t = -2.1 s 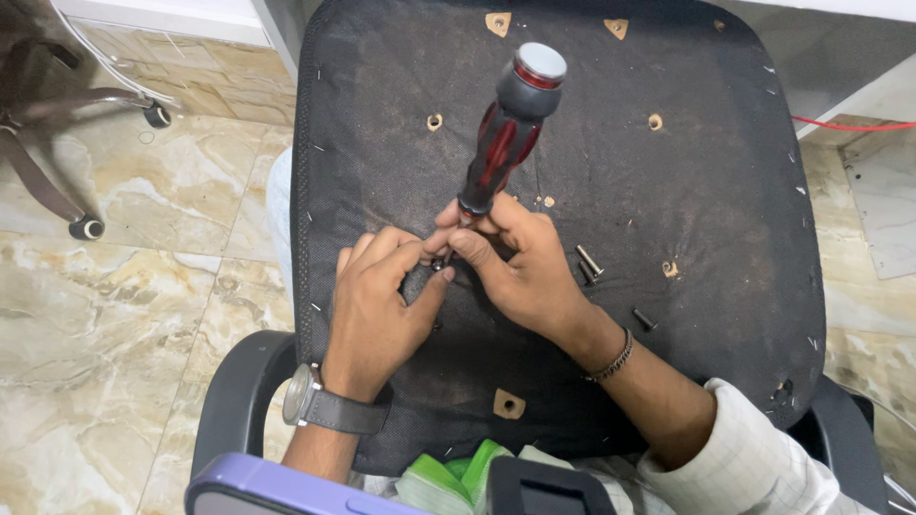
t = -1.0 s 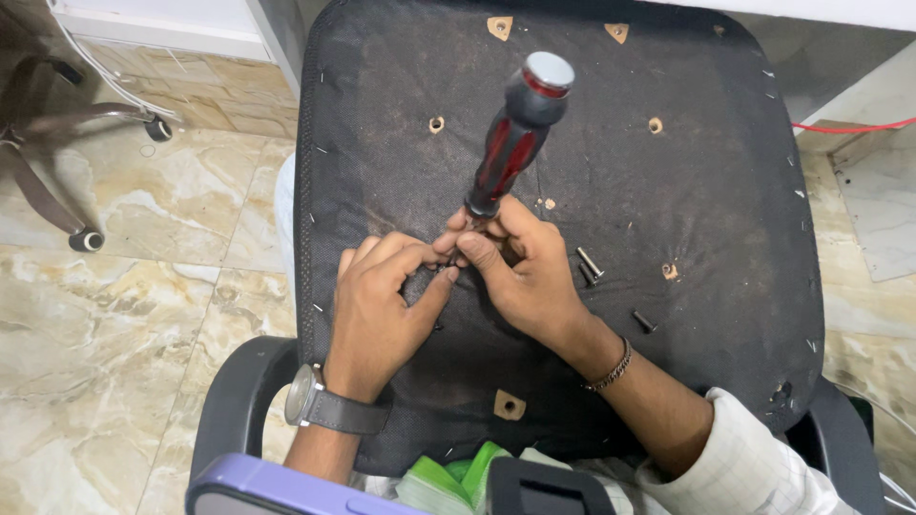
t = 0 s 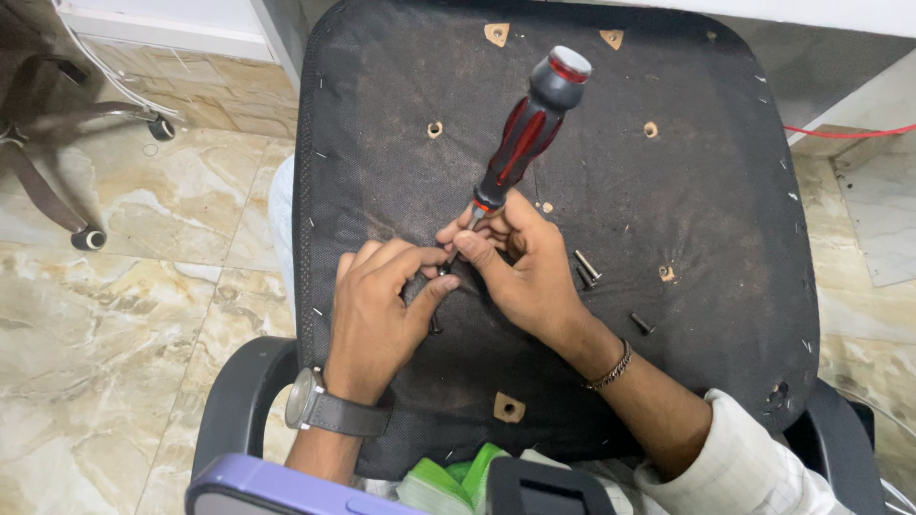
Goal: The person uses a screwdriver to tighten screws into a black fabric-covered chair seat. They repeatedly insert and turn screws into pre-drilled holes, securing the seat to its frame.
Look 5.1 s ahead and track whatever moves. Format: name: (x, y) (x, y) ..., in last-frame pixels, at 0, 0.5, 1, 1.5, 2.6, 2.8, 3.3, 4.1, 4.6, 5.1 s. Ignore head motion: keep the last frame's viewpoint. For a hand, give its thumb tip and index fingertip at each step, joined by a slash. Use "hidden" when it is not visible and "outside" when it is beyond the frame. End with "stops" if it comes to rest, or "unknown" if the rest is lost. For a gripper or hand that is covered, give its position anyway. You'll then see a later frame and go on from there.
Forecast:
red and black screwdriver: (525, 140) (542, 162) (517, 142) (519, 153) (503, 149) (501, 169) (490, 162) (512, 159) (527, 168) (516, 184)
left hand: (459, 281)/(445, 258) (455, 277)/(426, 259) (452, 281)/(435, 266) (452, 270)/(437, 253) (450, 280)/(434, 267) stops
right hand: (462, 235)/(461, 220) (460, 238)/(459, 230) (458, 238)/(451, 219) (454, 241)/(449, 229) (459, 240)/(445, 230) (453, 252)/(443, 241) (451, 250)/(440, 236) (452, 245)/(443, 233) (447, 247)/(445, 238) (443, 260)/(456, 253)

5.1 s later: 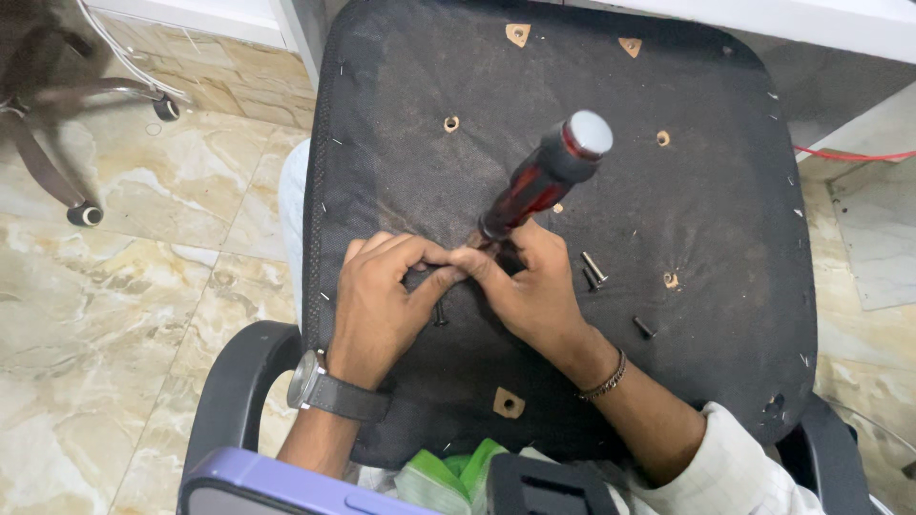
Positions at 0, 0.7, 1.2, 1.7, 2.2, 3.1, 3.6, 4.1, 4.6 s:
red and black screwdriver: (540, 182) (518, 160) (532, 176) (529, 165) (526, 157) (534, 180) (530, 174) stops
right hand: (460, 253)/(474, 247) (469, 243)/(458, 231) (472, 242)/(455, 239) (473, 238)/(455, 230) (470, 239)/(455, 228) (467, 247)/(467, 238) (471, 244)/(469, 237) (467, 248)/(466, 233) (464, 246)/(464, 236)

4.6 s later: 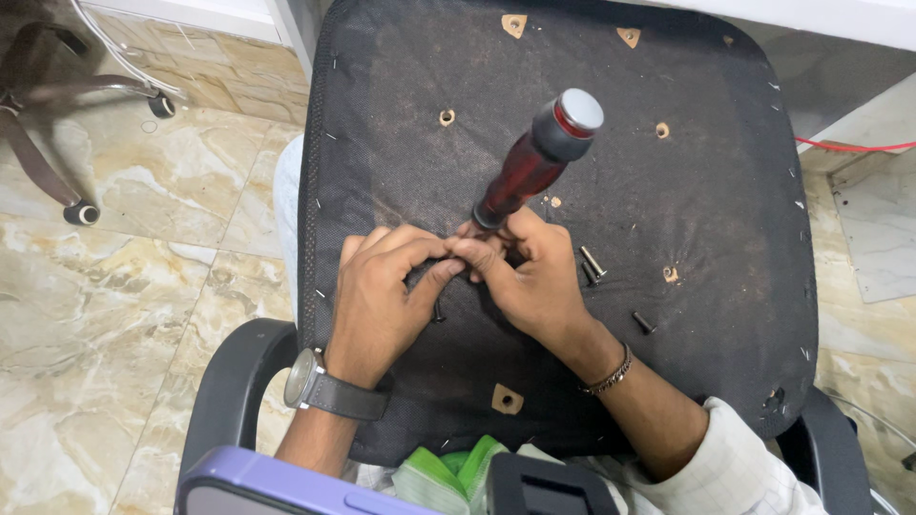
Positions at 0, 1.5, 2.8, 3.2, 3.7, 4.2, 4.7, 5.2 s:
red and black screwdriver: (531, 166) (541, 165) (511, 185) (509, 188) (521, 148) (524, 153) (544, 203) (545, 179)

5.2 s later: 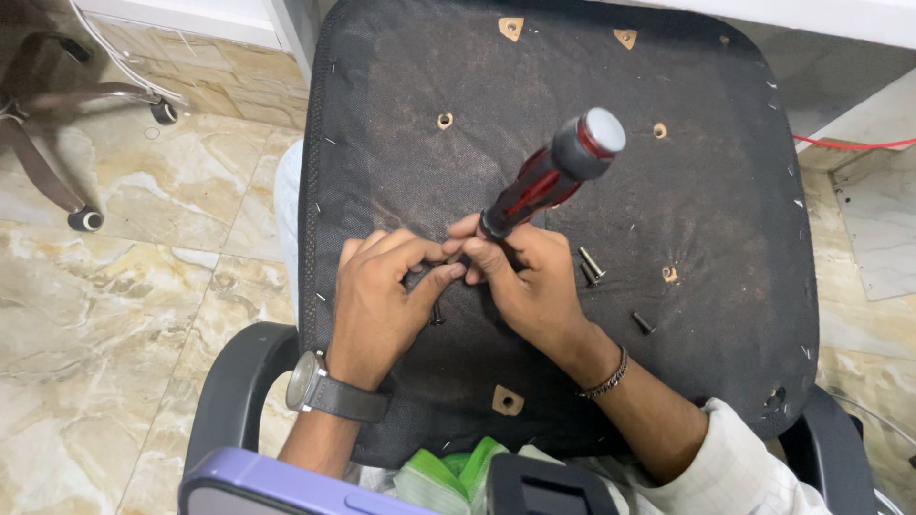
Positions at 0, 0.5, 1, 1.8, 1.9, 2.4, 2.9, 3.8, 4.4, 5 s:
red and black screwdriver: (542, 180) (469, 171) (546, 183) (528, 173) (527, 167) (513, 171) (497, 183) (505, 171) (523, 162) (520, 195)
right hand: (470, 241)/(456, 230) (456, 251)/(457, 248) (473, 239)/(458, 229) (476, 242)/(449, 213) (478, 239)/(451, 209) (474, 240)/(450, 211) (467, 247)/(455, 236) (462, 250)/(459, 237) (482, 235)/(457, 221) (459, 255)/(467, 243)

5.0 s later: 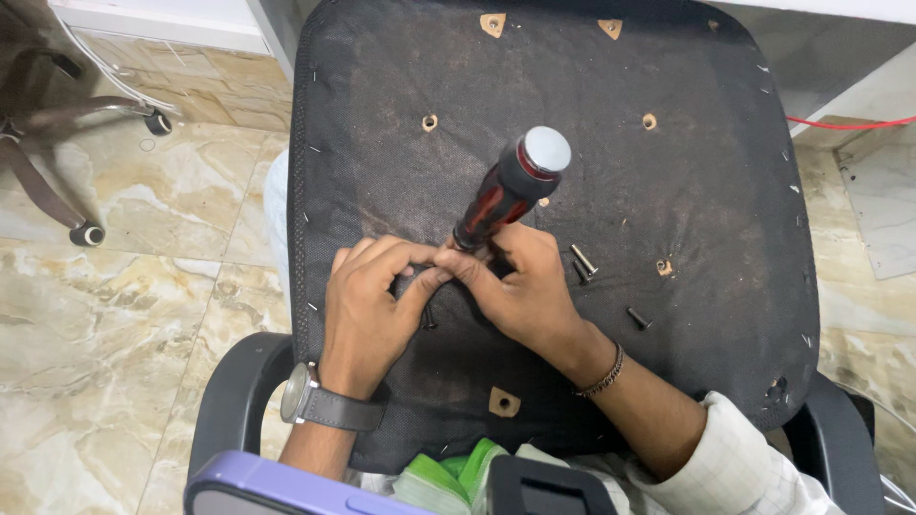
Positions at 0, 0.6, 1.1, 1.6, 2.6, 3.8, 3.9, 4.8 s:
red and black screwdriver: (504, 195) (498, 183) (492, 197) (493, 183) (500, 186) (482, 169) (476, 168) (500, 181)

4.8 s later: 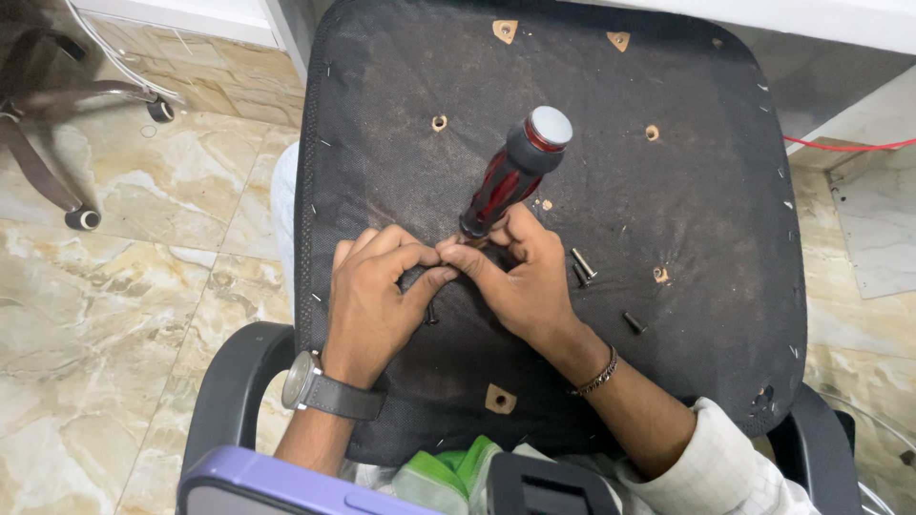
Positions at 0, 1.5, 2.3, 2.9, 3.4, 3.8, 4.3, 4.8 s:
red and black screwdriver: (508, 180) (542, 196) (560, 188) (554, 194) (466, 162) (513, 175) (517, 169) (549, 168)
right hand: (451, 248)/(468, 239) (467, 247)/(453, 216) (474, 234)/(465, 234) (459, 243)/(454, 246) (445, 243)/(434, 239) (442, 257)/(449, 241) (448, 248)/(442, 235) (467, 237)/(453, 236)

